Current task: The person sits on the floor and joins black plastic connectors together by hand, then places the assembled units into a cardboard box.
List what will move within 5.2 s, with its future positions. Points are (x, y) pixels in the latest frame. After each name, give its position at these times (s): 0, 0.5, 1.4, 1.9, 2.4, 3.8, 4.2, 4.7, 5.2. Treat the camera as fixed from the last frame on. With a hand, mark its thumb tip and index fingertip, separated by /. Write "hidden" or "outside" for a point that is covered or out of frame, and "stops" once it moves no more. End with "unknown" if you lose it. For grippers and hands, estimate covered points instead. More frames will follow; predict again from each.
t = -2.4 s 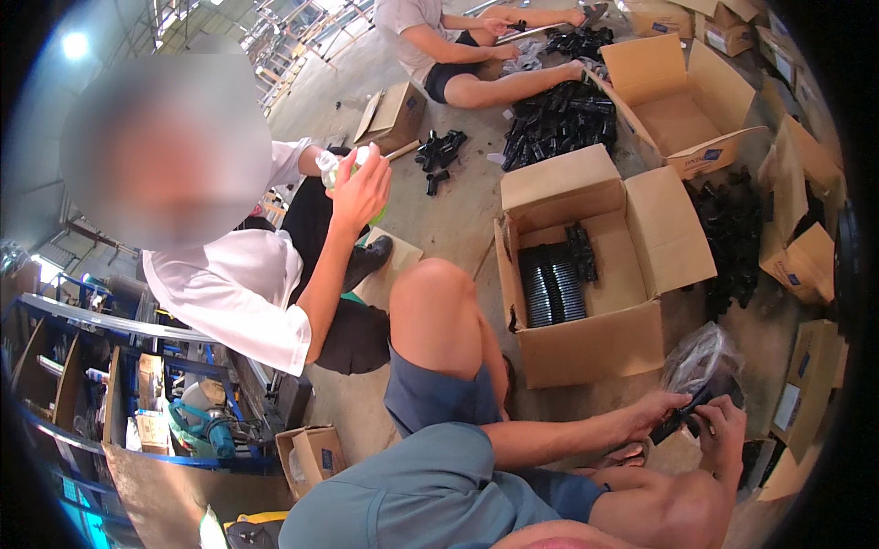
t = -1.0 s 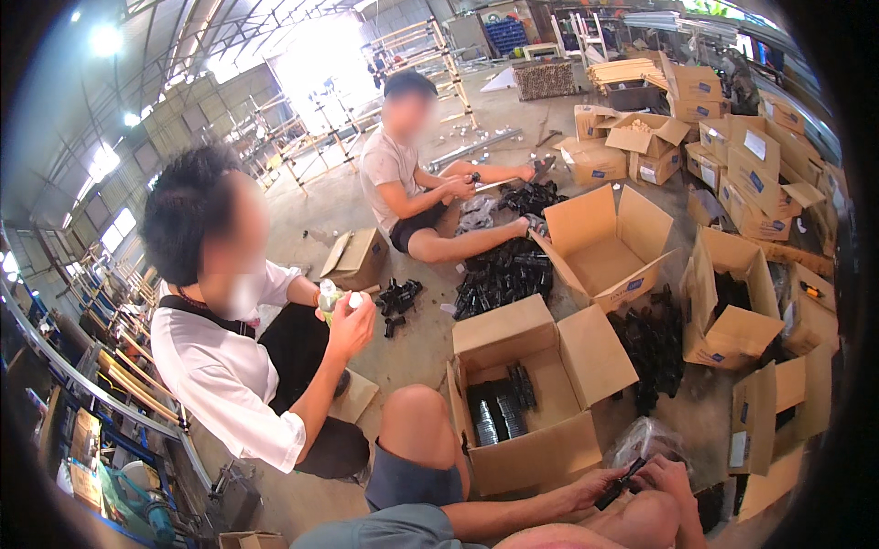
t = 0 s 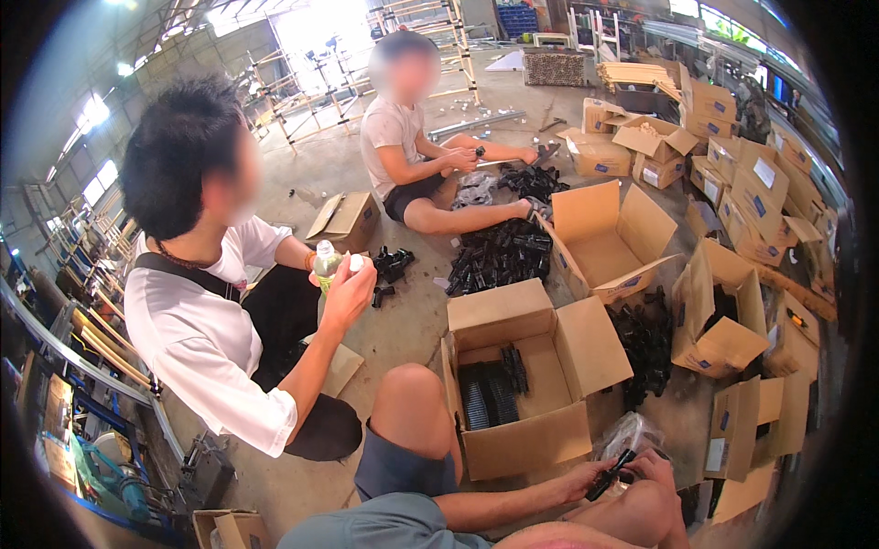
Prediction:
black cross-shaped connector: (613, 475) (617, 477) (610, 456) (609, 449) (585, 417) (447, 380) (432, 360) (449, 360) (489, 366)
left hand: (614, 460)/(618, 472) (619, 462)/(626, 472) (609, 443)/(615, 443) (607, 436)/(611, 434) (581, 402)/(589, 406) (433, 361)/(444, 365) (419, 342)/(436, 345) (438, 340)/(450, 345) (482, 344)/(492, 352)
right hand: (626, 474)/(628, 464) (633, 479)/(636, 468) (610, 464)/(620, 454) (617, 453)/(623, 444) (661, 428)/(657, 422) (538, 392)/(545, 388) (545, 407)/(549, 402) (708, 351)/(723, 340) (680, 385)/(707, 364)

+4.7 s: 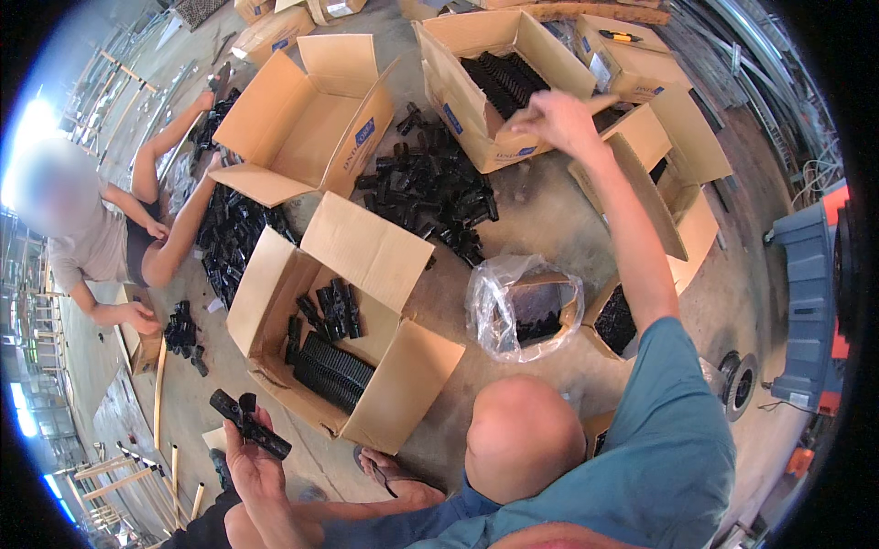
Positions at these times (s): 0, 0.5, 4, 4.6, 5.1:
black cross-shaped connector: (250, 423) (274, 403) (278, 440) (333, 360) (392, 365)
black connector half-shell: hidden hidden hidden (458, 322) (410, 347)
cardboard box of stacked black parts: (504, 86) (524, 93) (489, 275) stops
left hand: (223, 423)/(237, 408) (245, 399)/(264, 386) (245, 442)/(264, 422) (298, 371)/(310, 360) (374, 359)/(373, 349)
right hand: (520, 136)/(532, 111) (514, 196)/(531, 148) (520, 131)/(530, 121) (439, 327)/(419, 323) (401, 376)/(405, 374)

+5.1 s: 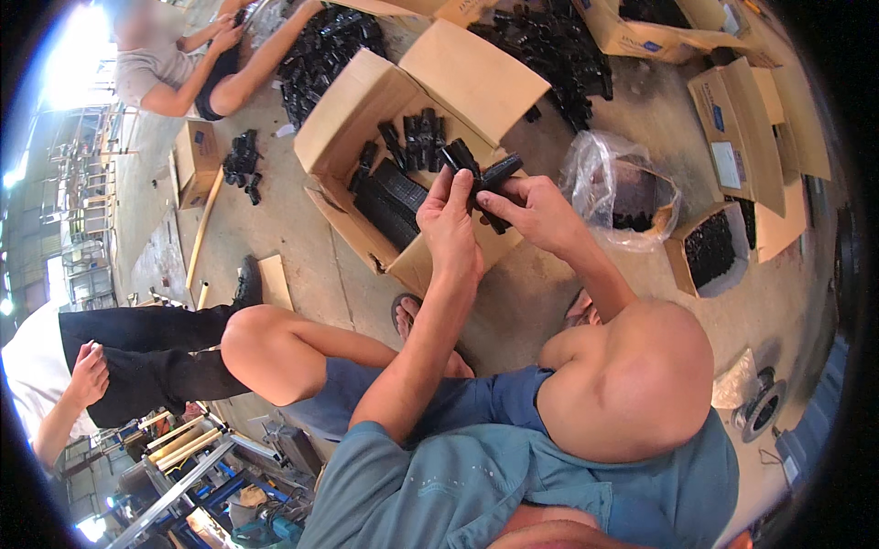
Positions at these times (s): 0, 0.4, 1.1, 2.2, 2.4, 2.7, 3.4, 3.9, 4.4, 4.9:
black cross-shaped connector: (474, 187) (515, 223) (581, 310) (586, 282) (587, 255) (585, 229) (595, 236) (596, 238) (608, 243) (618, 246)
black connector half-shell: (499, 173) (537, 208) (584, 305) (584, 270) (584, 239) (580, 208) (593, 210) (593, 210) (607, 224) (617, 234)
small black bolt: hidden hidden hidden hidden hidden (648, 193) (613, 228) (610, 226) (626, 233) hidden
left hand: (457, 172)/(457, 164) (507, 210)/(504, 198) (581, 338)/(596, 289) (587, 276)/(595, 274) (581, 242)/(592, 242) (575, 205)/(590, 207) (596, 217)/(602, 217) (586, 210)/(600, 225) (608, 245)/(613, 237) (617, 262)/(599, 254)
right hand: (482, 201)/(484, 205) (530, 234)/(525, 237) (582, 318)/(594, 333) (632, 214)/(626, 211) (627, 217)/(621, 209) (638, 196)/(631, 189) (619, 234)/(614, 223) (613, 227)/(614, 221) (627, 232)/(627, 230) (640, 235)/(636, 227)

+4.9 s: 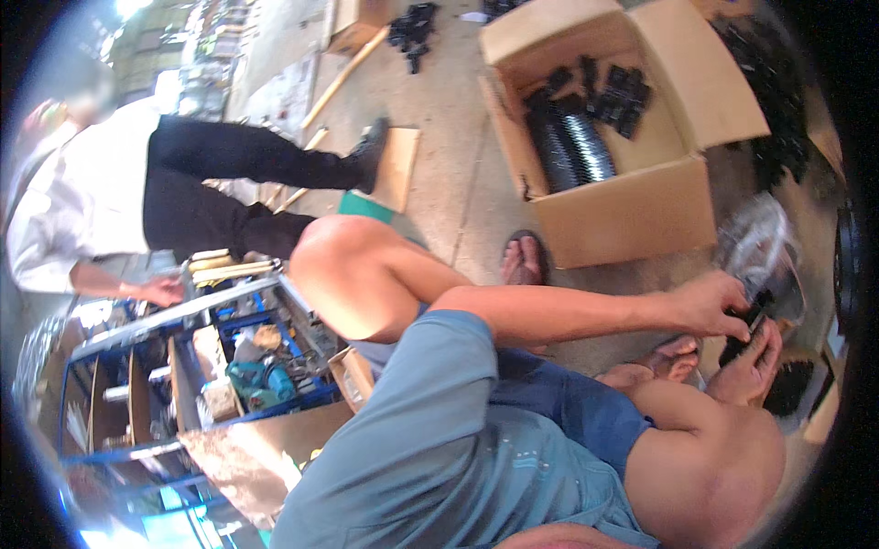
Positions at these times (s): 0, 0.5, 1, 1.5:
black cross-shaped connector: (747, 327) (735, 297) (719, 295) (722, 293)
black connector half-shell: (754, 316) (744, 281) (724, 279) (728, 276)
left hand: (741, 342)/(731, 321) (738, 307)/(725, 291) (717, 304)/(700, 286) (720, 299)/(703, 286)
right hand: (766, 333)/(767, 322) (757, 301)/(754, 295) (719, 310)/(741, 287) (743, 294)/(738, 288)

